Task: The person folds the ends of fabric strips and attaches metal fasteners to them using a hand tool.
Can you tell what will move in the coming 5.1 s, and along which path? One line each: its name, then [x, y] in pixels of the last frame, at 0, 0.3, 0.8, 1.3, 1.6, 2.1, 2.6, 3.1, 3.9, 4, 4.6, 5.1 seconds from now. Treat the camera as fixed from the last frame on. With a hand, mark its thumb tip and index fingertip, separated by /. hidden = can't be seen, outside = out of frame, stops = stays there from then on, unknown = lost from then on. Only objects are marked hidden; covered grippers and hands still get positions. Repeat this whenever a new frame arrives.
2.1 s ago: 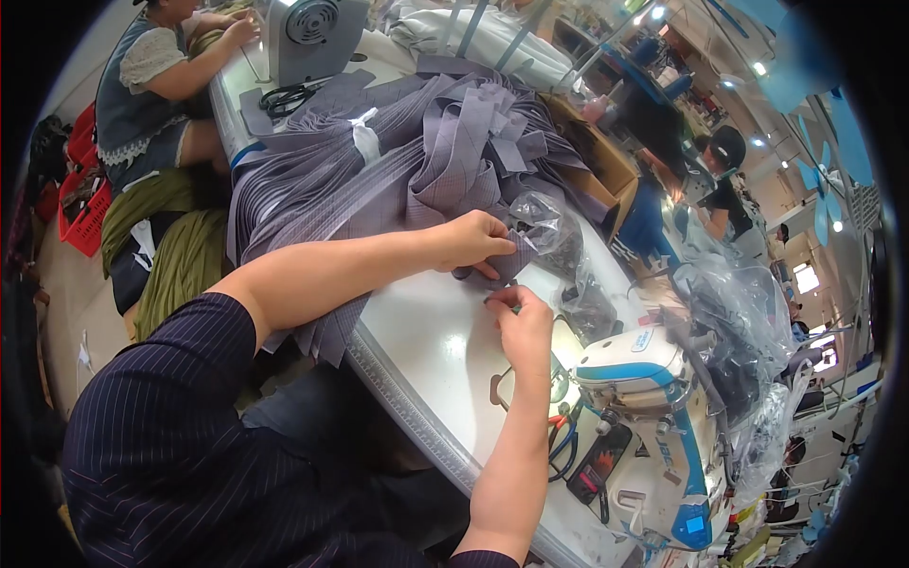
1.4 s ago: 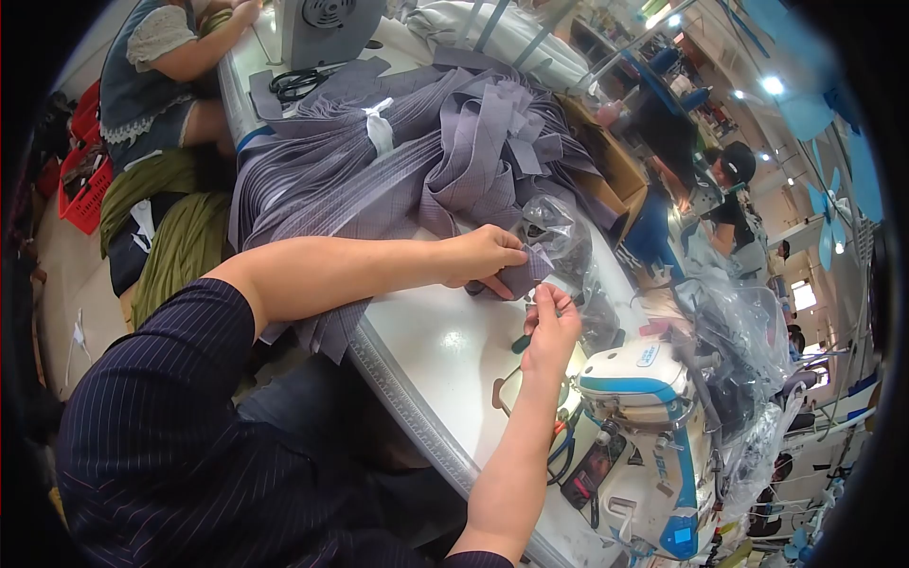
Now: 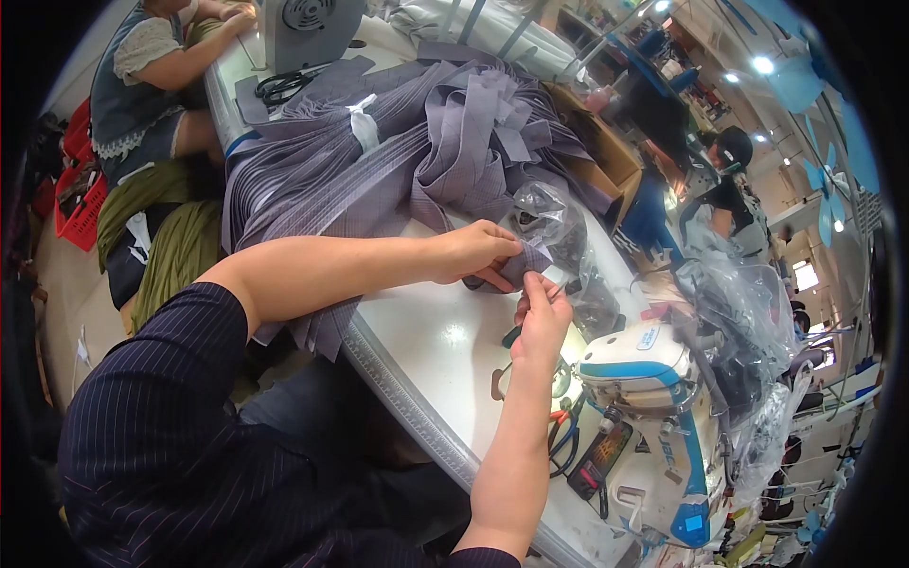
teal-handled awl: [513, 337] [512, 337] [518, 336] [517, 337] [516, 337] [519, 334] [521, 335] [543, 294] [510, 336] stops
left hand: [522, 244]/[526, 262] [526, 259]/[522, 271] [520, 256]/[519, 261] [523, 260]/[519, 264] [524, 259]/[521, 263] [525, 266]/[523, 266] [524, 263]/[521, 264] [524, 261]/[520, 265] [520, 241]/[520, 258] [521, 241]/[520, 259] [523, 242]/[521, 260] [525, 252]/[517, 267]
right hand: [533, 270]/[530, 277] [531, 270]/[528, 279] [538, 271]/[537, 274] [536, 274]/[530, 277] [541, 272]/[528, 278] [548, 272]/[536, 277] [553, 273]/[541, 275] [526, 271]/[520, 279] stops

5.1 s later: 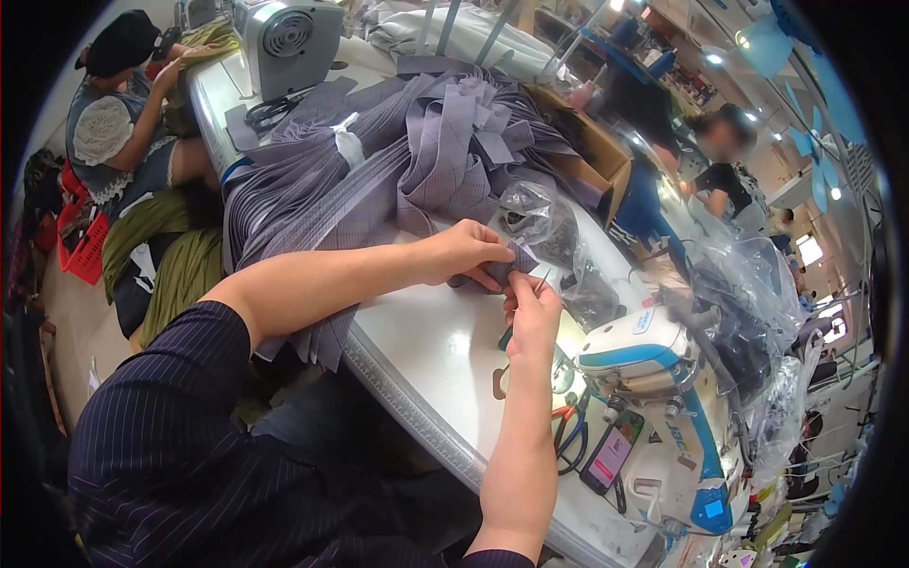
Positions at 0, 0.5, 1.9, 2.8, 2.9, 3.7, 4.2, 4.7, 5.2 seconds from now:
teal-handled awl: [507, 338] [517, 335] [540, 288] [543, 290] [543, 291] [538, 288] [533, 287] [547, 289] [551, 290]
left hand: [513, 249]/[507, 265] [510, 257]/[501, 262] [514, 252]/[509, 253] [515, 249]/[513, 255] [514, 259]/[511, 257] [508, 273]/[511, 258] [505, 272]/[502, 258] [498, 265]/[493, 252] [487, 289]/[485, 277]
right hand: [516, 269]/[513, 279] [534, 272]/[533, 279] [525, 267]/[521, 275] [526, 270]/[523, 276] [525, 269]/[525, 273] [524, 274]/[531, 270] [522, 275]/[530, 268] [533, 282]/[533, 271] [536, 299]/[540, 294]

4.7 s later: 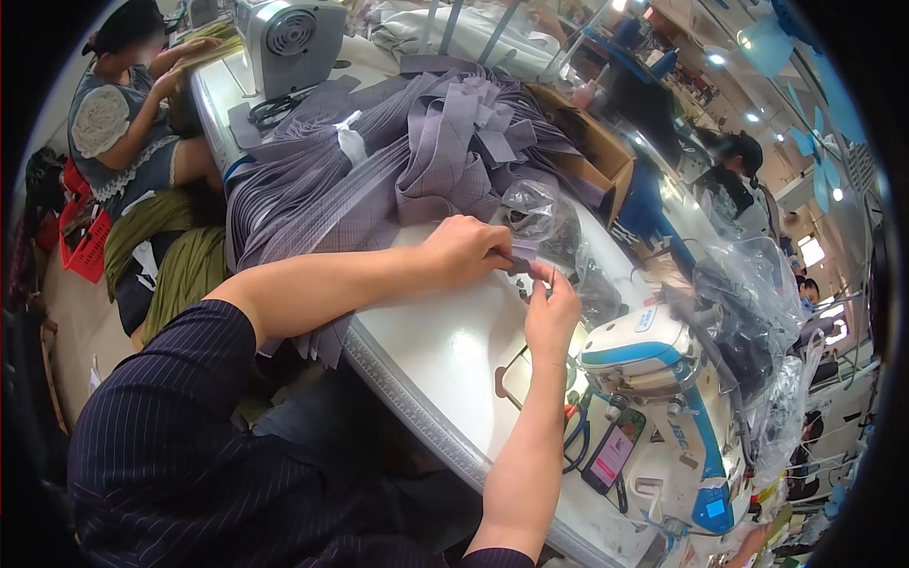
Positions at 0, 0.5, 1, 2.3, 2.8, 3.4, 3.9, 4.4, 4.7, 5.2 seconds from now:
teal-handled awl: [550, 287] [553, 288] [540, 291] [531, 295] [538, 294] [533, 291] [529, 290] [528, 290] [527, 285] [521, 281]
left hand: [501, 263]/[496, 250] [490, 287]/[488, 275] [486, 291]/[489, 281] [487, 287]/[497, 275] [490, 294]/[496, 283] [494, 288]/[489, 281] [498, 276]/[490, 276] [499, 274]/[490, 272] [499, 274]/[491, 269] [501, 288]/[501, 284]
right hand: [536, 280]/[535, 269] [538, 297]/[542, 292] [525, 297]/[533, 295] [517, 300]/[525, 299] [512, 283]/[513, 284] [511, 284]/[510, 285] [511, 285]/[511, 294] [512, 283]/[514, 293] [510, 283]/[514, 292] [517, 282]/[519, 285]

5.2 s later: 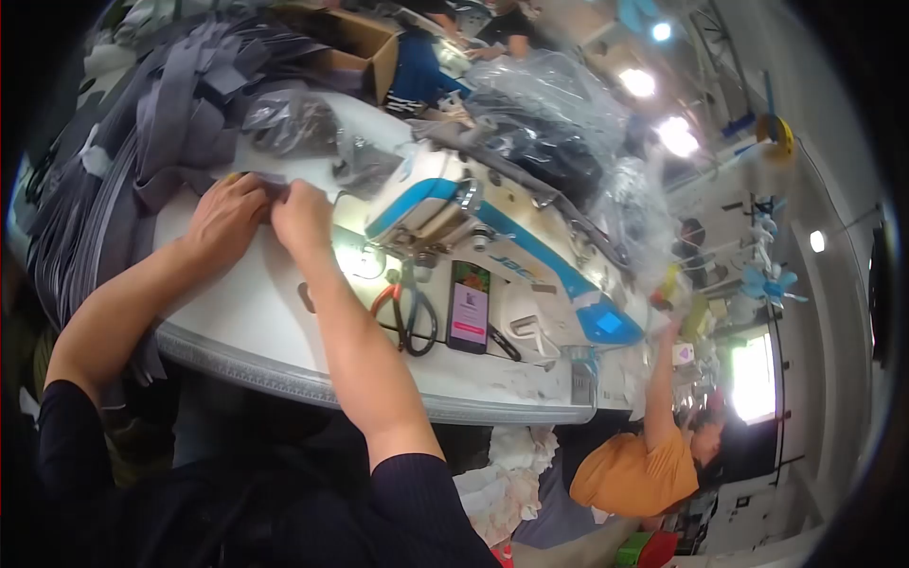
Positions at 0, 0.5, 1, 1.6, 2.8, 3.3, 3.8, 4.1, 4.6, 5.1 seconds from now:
gray-purple plaid fabric strip: [267, 187] [243, 178] [220, 212] [238, 187] [234, 198] [233, 205] [225, 202] stops
teal-handled awl: [288, 193] [281, 192] [276, 193] [274, 190] [277, 193] [283, 210] [251, 214] [245, 216] [245, 219] [240, 223]
left hand: [264, 211]/[262, 207] [239, 244]/[260, 206] [253, 276]/[254, 222] [226, 268]/[255, 225] [233, 276]/[251, 225] [235, 272]/[244, 229] stops
right hand: [283, 196]/[288, 198] [281, 196]/[286, 201] [277, 214]/[279, 197] [274, 211]/[277, 213] [271, 211]/[277, 213] [308, 148]/[292, 171] [299, 146]/[277, 184] [287, 150]/[277, 195] [279, 153]/[279, 196] [264, 160]/[269, 197]

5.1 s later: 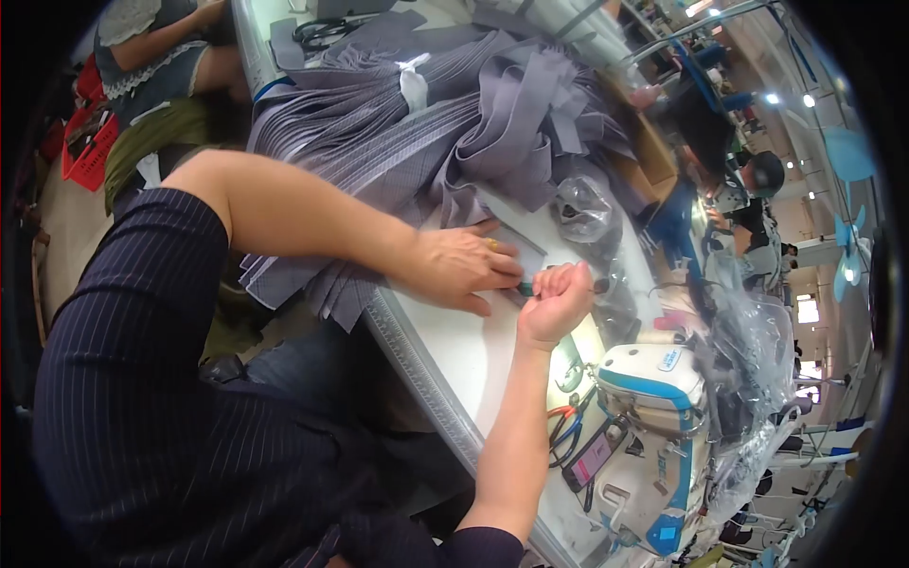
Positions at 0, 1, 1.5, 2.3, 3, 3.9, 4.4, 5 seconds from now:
left hand: [488, 310]/[512, 285] [487, 311]/[506, 283] [483, 309]/[498, 285] [483, 308]/[497, 283] [484, 309]/[498, 284] [494, 285]/[500, 280] [496, 289]/[503, 278] [507, 294]/[509, 287]
right hand: [585, 261]/[567, 292] [600, 258]/[576, 284] [581, 255]/[562, 288] [591, 263]/[566, 294] [576, 254]/[556, 288] [593, 274]/[573, 304] stops

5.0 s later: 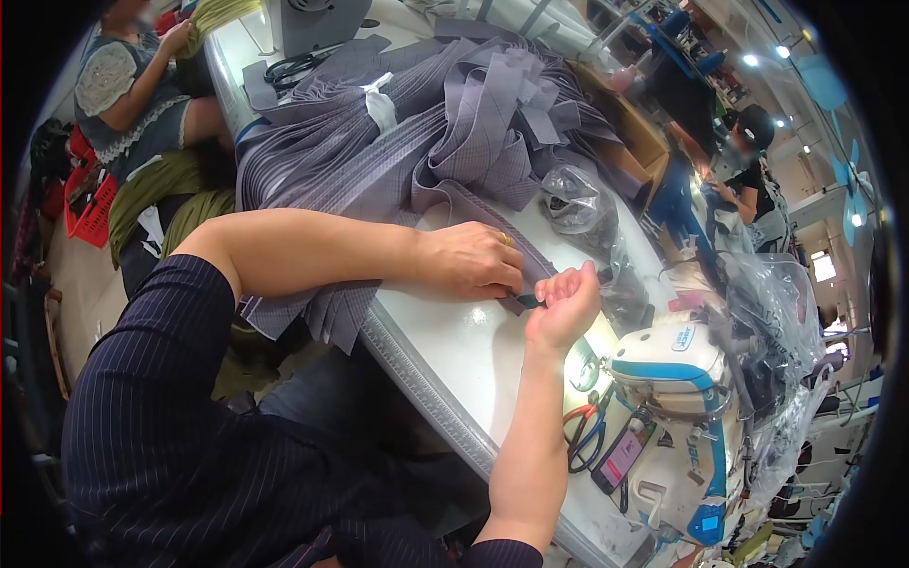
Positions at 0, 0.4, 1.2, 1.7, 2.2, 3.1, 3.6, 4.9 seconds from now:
gray-purple plaid fabric strip: [520, 250] [521, 250] [518, 251] [516, 249] [516, 251] [510, 249] [506, 247] [531, 235]
teal-handled awl: [530, 300] [529, 296] [533, 300] [533, 301] [533, 302] [535, 299] [534, 295] [554, 320]
left hand: [502, 297]/[503, 289] [500, 294]/[512, 285] [492, 306]/[498, 289] [489, 297]/[494, 286] [492, 301]/[494, 292] [490, 311]/[487, 298] [490, 310]/[486, 298] [523, 219]/[513, 227]

